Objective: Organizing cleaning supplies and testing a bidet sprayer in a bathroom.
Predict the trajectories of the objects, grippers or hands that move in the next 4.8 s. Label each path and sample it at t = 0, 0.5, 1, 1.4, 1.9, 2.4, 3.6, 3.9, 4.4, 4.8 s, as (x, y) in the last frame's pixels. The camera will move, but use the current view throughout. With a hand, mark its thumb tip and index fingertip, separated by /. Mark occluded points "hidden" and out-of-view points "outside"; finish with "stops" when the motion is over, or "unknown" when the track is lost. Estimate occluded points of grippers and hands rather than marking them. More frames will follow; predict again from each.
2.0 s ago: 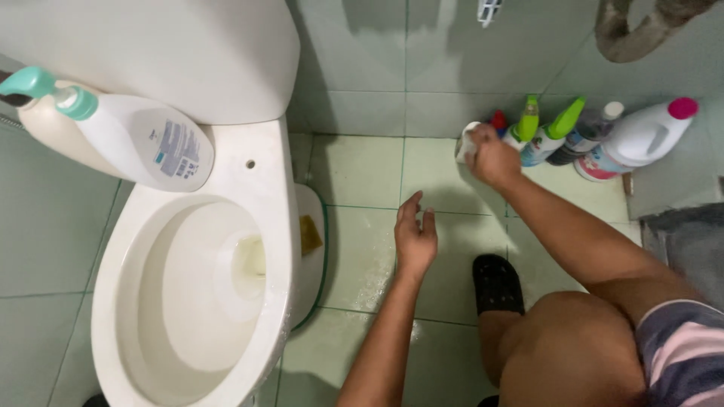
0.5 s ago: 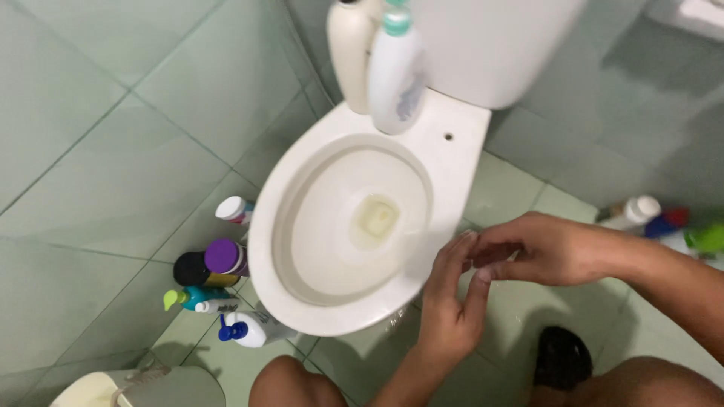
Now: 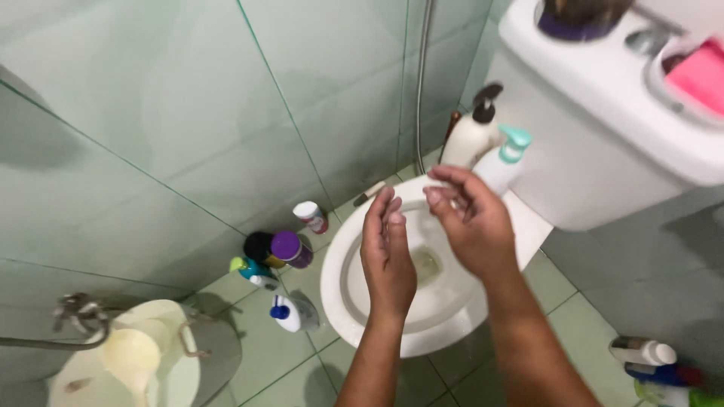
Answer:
left hand: (395, 216)/(387, 190) (401, 118)/(390, 100) outside outside outside (435, 70)/(409, 26) outside outside outside outside/(507, 394)
right hand: (433, 197)/(434, 170) (459, 127)/(465, 96) outside outside outside outside outside outside outside outside

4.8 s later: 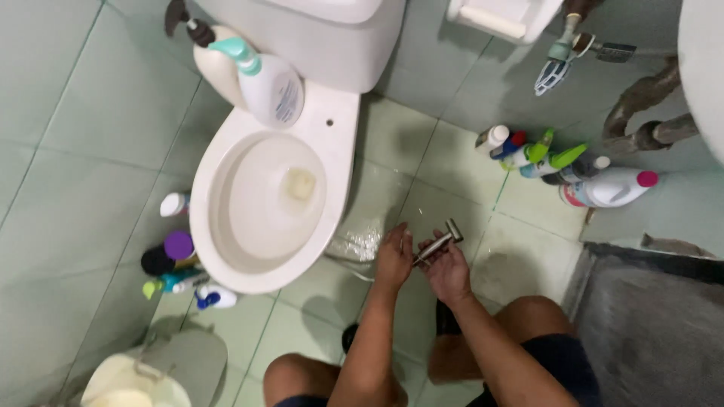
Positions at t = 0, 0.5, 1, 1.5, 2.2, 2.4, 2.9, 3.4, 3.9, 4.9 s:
metal bidet sprayer with hose: (438, 243) (424, 231) (433, 234) (455, 230) (431, 237) (437, 234) (425, 261) (415, 287) (422, 265) (426, 251)
left hand: (409, 235)/(408, 222) (393, 207)/(394, 202) (395, 189)/(399, 185) (402, 218)/(401, 209) (394, 211)/(396, 203) (393, 214)/(394, 206) (383, 215)/(388, 208) (359, 203)/(361, 196) (344, 211)/(348, 208) (355, 219)/(359, 215)
right hand: (454, 240)/(437, 232) (433, 231)/(423, 224) (438, 237)/(429, 230) (461, 226)/(452, 219) (431, 246)/(422, 237) (436, 239)/(427, 231) (425, 266)/(417, 261) (419, 297)/(412, 295) (422, 276)/(411, 272) (425, 258)/(416, 253)

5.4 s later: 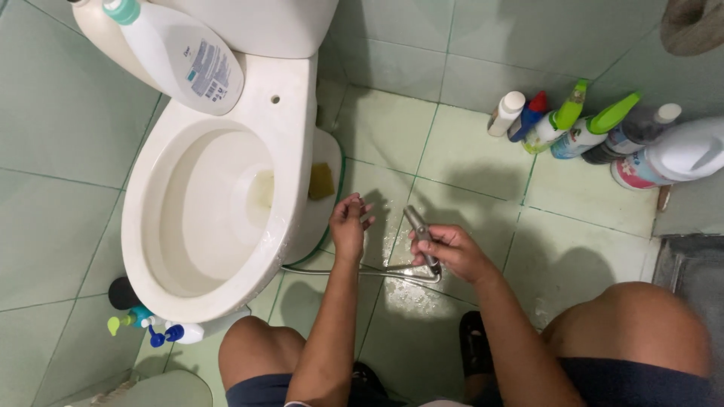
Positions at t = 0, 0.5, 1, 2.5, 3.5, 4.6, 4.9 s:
metal bidet sprayer with hose: (422, 234) (430, 231) (412, 222) (461, 277) (519, 277) (548, 291) (549, 289)
left hand: (354, 200)/(358, 195) (356, 201)/(361, 196) (403, 221)/(405, 205) (456, 283)/(458, 275) (499, 280)/(507, 275) (519, 288)/(517, 279) (515, 285)/(513, 277)
right hand: (422, 243)/(411, 237) (427, 237)/(416, 232) (407, 229)/(400, 218) (525, 227)/(494, 217) (505, 281)/(502, 268) (542, 291)/(533, 282) (544, 289)/(536, 280)

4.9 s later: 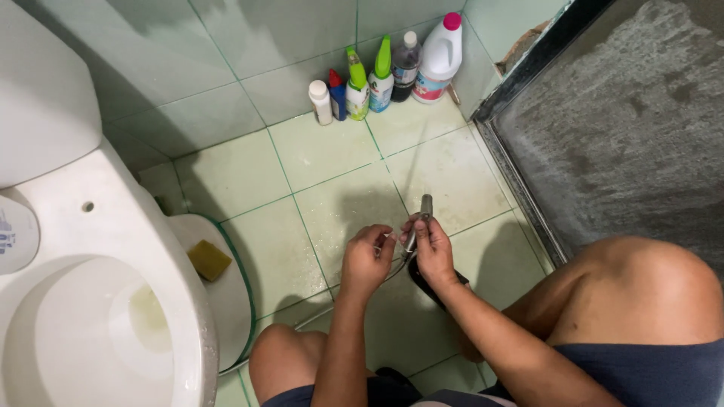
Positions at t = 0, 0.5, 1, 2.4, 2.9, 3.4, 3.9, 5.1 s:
metal bidet sprayer with hose: (422, 219) (403, 229) (368, 233) (344, 209) (339, 213) (290, 213) (213, 273) (248, 293)
left hand: (393, 236)/(390, 231) (382, 238)/(381, 229) (313, 240)/(313, 230) (306, 264)/(305, 255) (303, 266)/(302, 257) (164, 274)/(124, 273) (2, 284)/(6, 267) (135, 344)/(139, 324)
right hand: (419, 222)/(411, 220) (396, 238)/(392, 229) (369, 246)/(356, 237) (352, 194)/(334, 199) (342, 201)/(327, 206) (294, 199)/(272, 207) (204, 274)/(187, 272) (246, 300)/(235, 294)

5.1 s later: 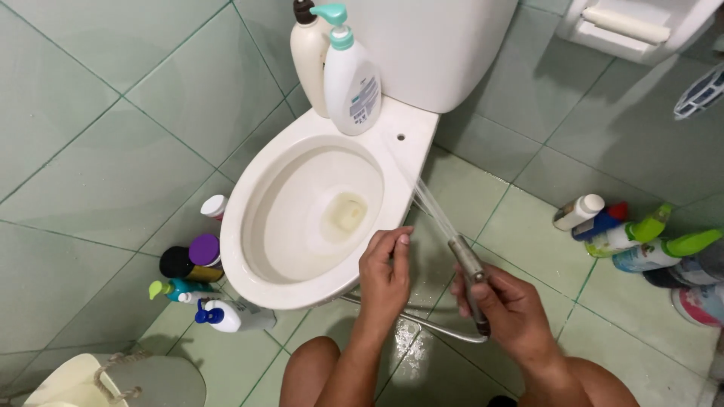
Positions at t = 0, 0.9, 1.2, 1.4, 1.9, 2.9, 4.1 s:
metal bidet sprayer with hose: (474, 279) (497, 283) (485, 328) (486, 293) (428, 393) (341, 373) (473, 245)
left hand: (401, 236)/(408, 228) (436, 260)/(436, 256) (446, 331)/(444, 317) (437, 336)/(430, 328) (335, 384)/(338, 384) (295, 368)/(297, 364) (323, 336)/(324, 333)
right hand: (476, 282)/(457, 269) (496, 281)/(480, 272) (482, 323)/(468, 310) (489, 307)/(475, 296) (424, 395)/(414, 389) (337, 384)/(336, 375) (470, 244)/(458, 234)

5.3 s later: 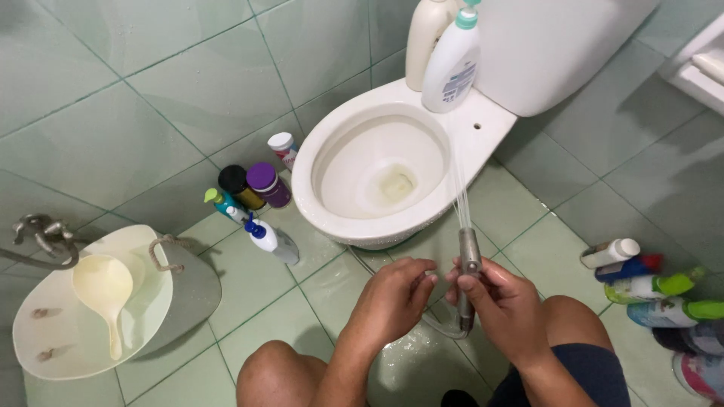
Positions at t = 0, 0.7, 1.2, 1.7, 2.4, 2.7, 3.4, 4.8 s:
metal bidet sprayer with hose: (468, 275) (410, 218) (430, 188) (421, 187) (405, 175) (432, 225) (599, 294) (550, 292)
left hand: (434, 279)/(435, 269) (394, 261)/(397, 253) (397, 246)/(401, 238) (388, 247)/(402, 233) (390, 235)/(397, 230) (399, 241)/(414, 223) (457, 274)/(484, 266) (487, 287)/(501, 280)
right hand: (465, 277)/(455, 262) (401, 229)/(391, 208) (419, 198)/(413, 173) (416, 194)/(408, 172) (393, 188)/(397, 161) (422, 234)/(413, 219) (593, 310)/(590, 282) (569, 290)/(547, 280)

